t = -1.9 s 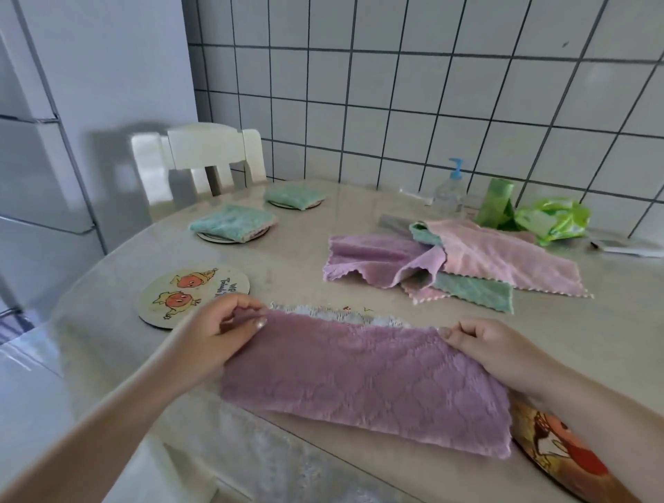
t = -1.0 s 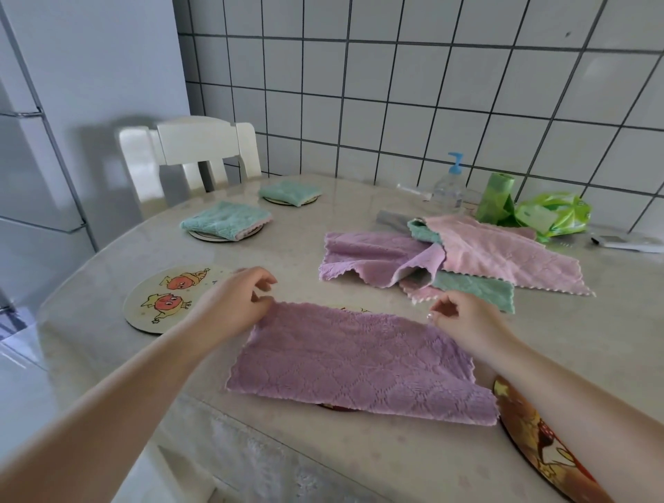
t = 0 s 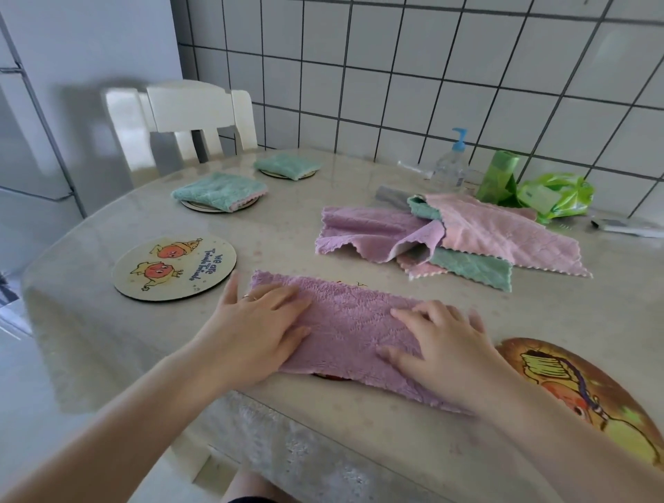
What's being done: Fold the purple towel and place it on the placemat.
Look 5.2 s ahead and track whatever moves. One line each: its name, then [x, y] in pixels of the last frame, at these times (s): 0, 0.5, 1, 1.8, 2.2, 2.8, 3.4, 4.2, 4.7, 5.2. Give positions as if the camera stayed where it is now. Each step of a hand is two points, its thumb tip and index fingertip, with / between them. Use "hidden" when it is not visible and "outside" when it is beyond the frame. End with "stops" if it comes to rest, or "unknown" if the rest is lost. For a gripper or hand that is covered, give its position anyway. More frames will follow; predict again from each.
purple towel: [353, 332] [352, 333] [359, 341] [348, 361] [354, 365] [360, 373] [359, 308] [343, 295] [337, 301] [341, 301]
left hand: [316, 325]/[313, 304] [345, 386]/[360, 381] [335, 367]/[344, 370] [274, 367]/[311, 328] [278, 330]/[308, 316] [310, 398]/[334, 376] [318, 298]/[312, 261] [305, 276]/[284, 215] [335, 293]/[340, 266] [334, 288]/[317, 257]
right hand: [376, 340]/[385, 303] [352, 290]/[354, 289] [362, 288]/[363, 281] [364, 324]/[339, 299] [383, 334]/[381, 290] [416, 393]/[384, 370] [396, 300]/[396, 304] [373, 265]/[383, 251] [338, 290]/[331, 259] [355, 286]/[367, 260]

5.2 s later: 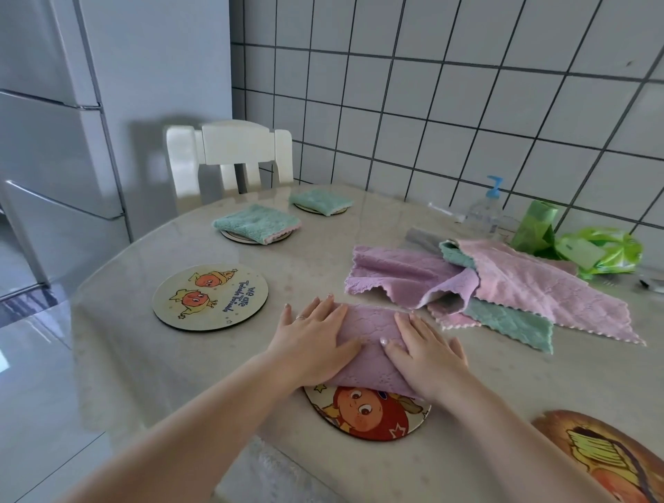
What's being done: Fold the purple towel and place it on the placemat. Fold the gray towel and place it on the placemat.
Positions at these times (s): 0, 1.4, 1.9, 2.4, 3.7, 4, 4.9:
purple towel: [369, 347] [264, 284] [196, 280] [207, 292] [221, 284] stops
gray towel with purple reverse side: [410, 276] [410, 276] [410, 276] [410, 276] [410, 276] [422, 261] [444, 170]
left hand: [363, 333]/[347, 298] [247, 259]/[260, 232] [199, 246]/[219, 235] [216, 264]/[227, 265] [380, 305]/[387, 295] [374, 253]/[383, 250] [367, 49]/[371, 47]
right hand: [385, 333]/[398, 306] [323, 287]/[319, 269] [247, 294]/[243, 276] [263, 287]/[255, 284] [450, 320]/[451, 304] [463, 278]/[459, 278] [586, 100]/[575, 102]

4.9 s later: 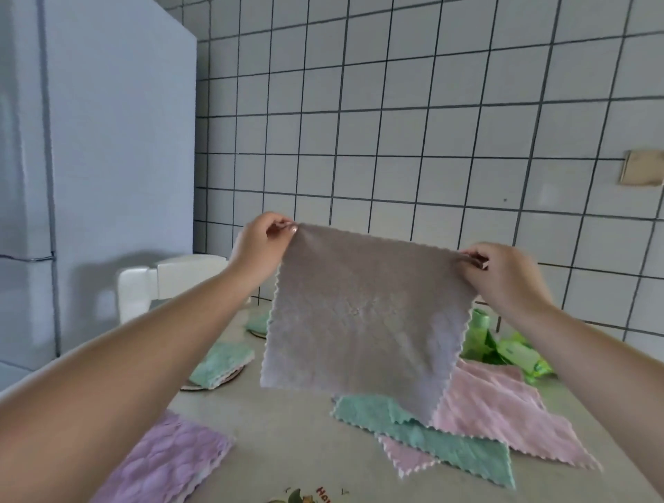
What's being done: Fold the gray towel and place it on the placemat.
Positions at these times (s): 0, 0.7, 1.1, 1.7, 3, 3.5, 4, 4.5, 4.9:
gray towel with purple reverse side: [368, 316] outside outside outside outside outside outside outside outside
left hand: [293, 225]/[296, 224] outside outside [246, 497]/[243, 496] [257, 477]/[260, 450] [257, 480]/[264, 440] outside outside outside
right hand: [462, 259]/[456, 259] outside outside outside outside outside/[456, 491] outside outside/[372, 490] outside/[345, 490]

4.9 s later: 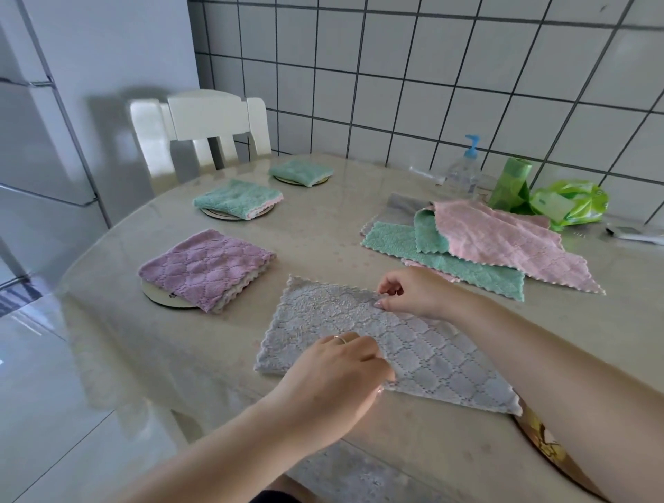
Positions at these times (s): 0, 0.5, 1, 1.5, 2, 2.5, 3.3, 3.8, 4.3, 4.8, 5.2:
gray towel with purple reverse side: [382, 340] [388, 321] [393, 344] [392, 357] [392, 370] [385, 301] [371, 303] [364, 308] [370, 307] [373, 303] [369, 296]
left hand: [378, 400]/[395, 391] [342, 340]/[357, 342] [325, 302]/[329, 305] [327, 355]/[361, 340] [329, 374]/[355, 364] [345, 308]/[346, 289] [340, 298]/[310, 234] [361, 295]/[365, 276] [333, 301]/[328, 269] [333, 289]/[341, 273] [329, 278]/[342, 250]
right hand: [376, 302]/[376, 292] [392, 276]/[389, 265] [421, 304]/[395, 283] [435, 355]/[409, 335] [449, 423]/[415, 379] [419, 294]/[422, 315] [406, 289]/[413, 301] [360, 299]/[362, 273] [405, 313]/[410, 290] [401, 307]/[398, 279] [403, 310]/[405, 273]

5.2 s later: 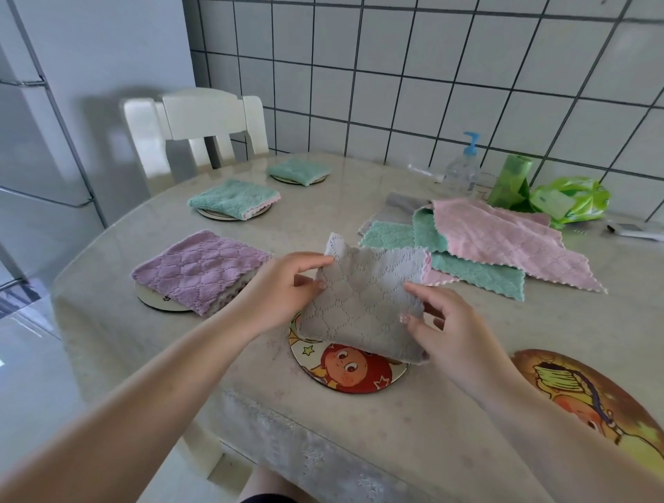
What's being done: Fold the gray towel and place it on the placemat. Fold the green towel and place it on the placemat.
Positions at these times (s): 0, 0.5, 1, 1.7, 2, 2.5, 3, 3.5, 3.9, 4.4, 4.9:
gray towel with purple reverse side: [365, 299] [355, 325] [356, 333] [368, 352] [369, 336] stops
green towel with pink reverse side: [505, 243] [505, 243] [505, 243] [505, 243] [505, 243] [505, 243] [492, 218] [543, 182] [602, 256] [624, 427] [544, 477]
left hand: [325, 279]/[339, 251] [316, 294]/[334, 274] [313, 301]/[330, 276] [400, 317]/[396, 277] [443, 283]/[445, 263] [468, 266]/[472, 239] [456, 191]/[465, 176] [490, 108]/[510, 100] [551, 94]/[582, 65] [568, 390]/[523, 365] [489, 395]/[470, 383]
right hand: [400, 312]/[402, 274] [392, 342]/[389, 311] [398, 343]/[391, 310] [427, 323]/[433, 282] [473, 296]/[490, 269] [493, 276]/[509, 254] [541, 253]/[548, 247] outside outside outside outside

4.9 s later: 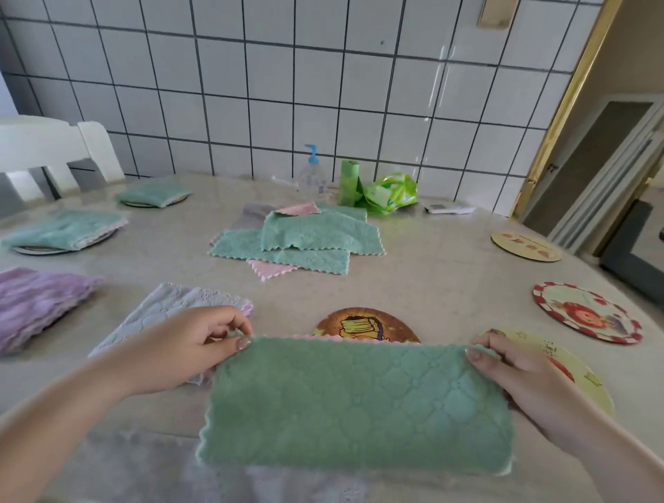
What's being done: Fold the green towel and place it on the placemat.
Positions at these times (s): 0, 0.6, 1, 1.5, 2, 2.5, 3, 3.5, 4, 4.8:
green towel with pink reverse side: [358, 404] [352, 393] [355, 396] [352, 393] [353, 394] [357, 394] [358, 392] [396, 344] [380, 348] [372, 367]
left hand: [255, 343]/[255, 341] [260, 326]/[258, 328] [264, 328]/[266, 316] [327, 407]/[337, 383] [283, 403]/[281, 374] [350, 477]/[363, 452] [349, 456]/[354, 450] [350, 393]/[352, 324] [331, 325]/[330, 297] [312, 374]/[335, 360]
right hand: [461, 353]/[457, 373] [427, 337]/[429, 347] [428, 339]/[430, 337] [347, 405]/[338, 379] [412, 420]/[401, 359] [342, 336]/[337, 321] [339, 333]/[342, 330] [377, 278]/[349, 275] [401, 312]/[379, 285] [424, 385]/[395, 367]

